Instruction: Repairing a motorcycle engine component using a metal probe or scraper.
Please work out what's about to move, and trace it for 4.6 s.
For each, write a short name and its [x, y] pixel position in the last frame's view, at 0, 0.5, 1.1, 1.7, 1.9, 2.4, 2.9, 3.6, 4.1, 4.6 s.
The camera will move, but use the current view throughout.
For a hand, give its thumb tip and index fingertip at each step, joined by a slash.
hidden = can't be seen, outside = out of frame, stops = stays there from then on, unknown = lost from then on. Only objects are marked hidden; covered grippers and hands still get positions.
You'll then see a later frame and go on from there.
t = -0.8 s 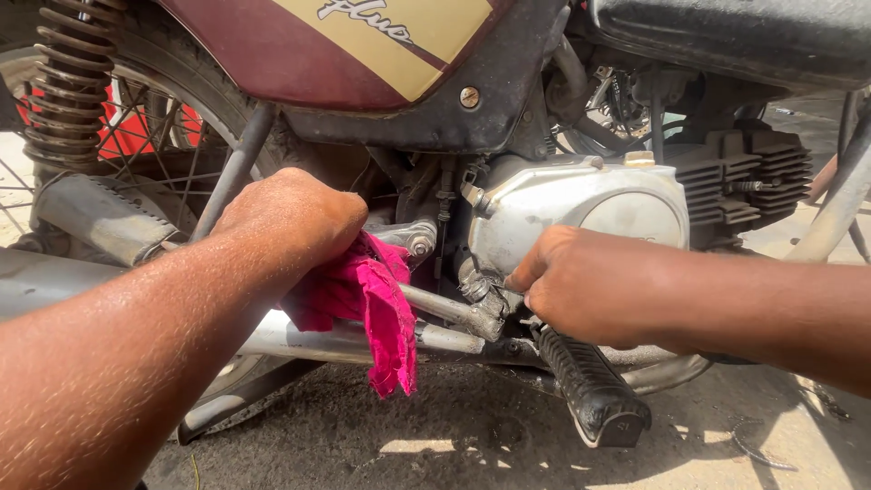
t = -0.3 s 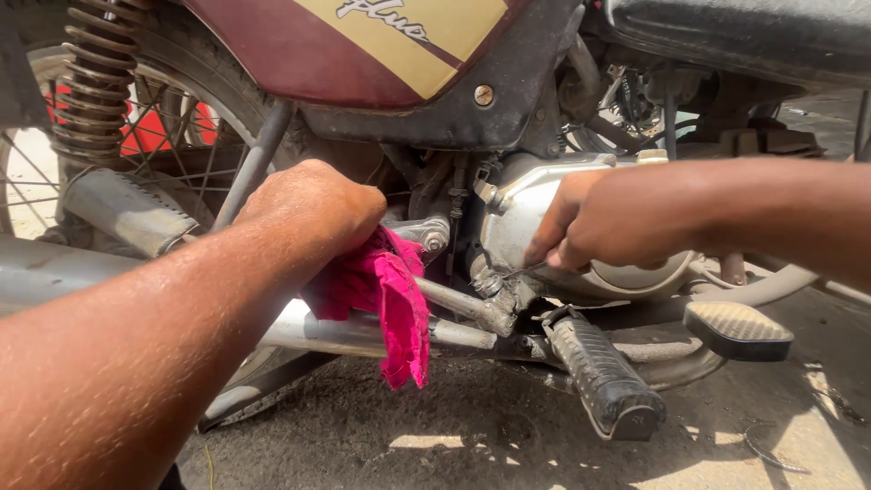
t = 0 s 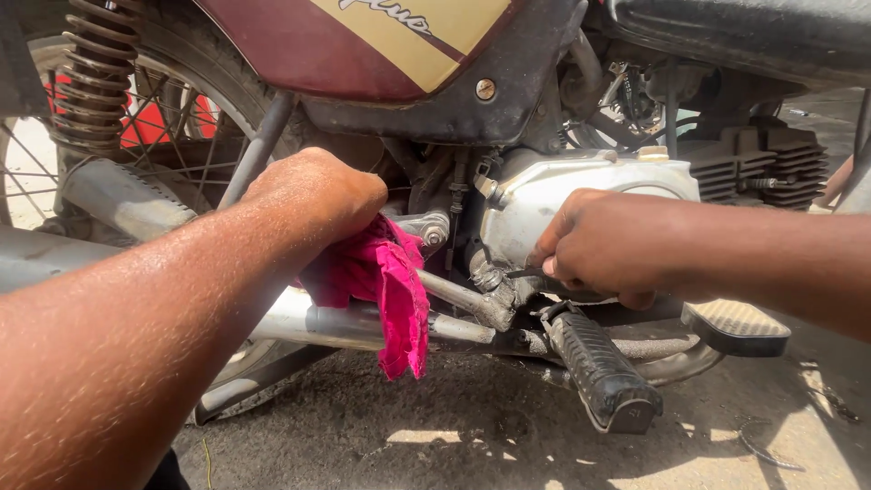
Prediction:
thin metal tool: [523, 274] [536, 262] [525, 266] [531, 273] [528, 275] [519, 280] [532, 280] [529, 250] [520, 262] [512, 253]
pink rag: [384, 276] [397, 272] [387, 277] [382, 272] [386, 273] [376, 274] [381, 270] [392, 268] [386, 264] [393, 254]
left hand: [359, 199]/[333, 211] [363, 200]/[338, 209] [364, 202]/[335, 212] [365, 195]/[342, 201] [365, 195]/[345, 199] [355, 204]/[350, 203] [366, 195]/[348, 200] [373, 190]/[358, 201] [365, 200]/[372, 194] [373, 187]/[374, 180]
right hand: [550, 269]/[536, 268] [559, 266]/[540, 266] [556, 262]/[540, 265] [553, 271]/[542, 275] [553, 273]/[544, 275] [560, 280]/[538, 277] [569, 273]/[553, 269] [548, 245]/[533, 245] [548, 257]/[538, 253] [528, 244]/[558, 245]

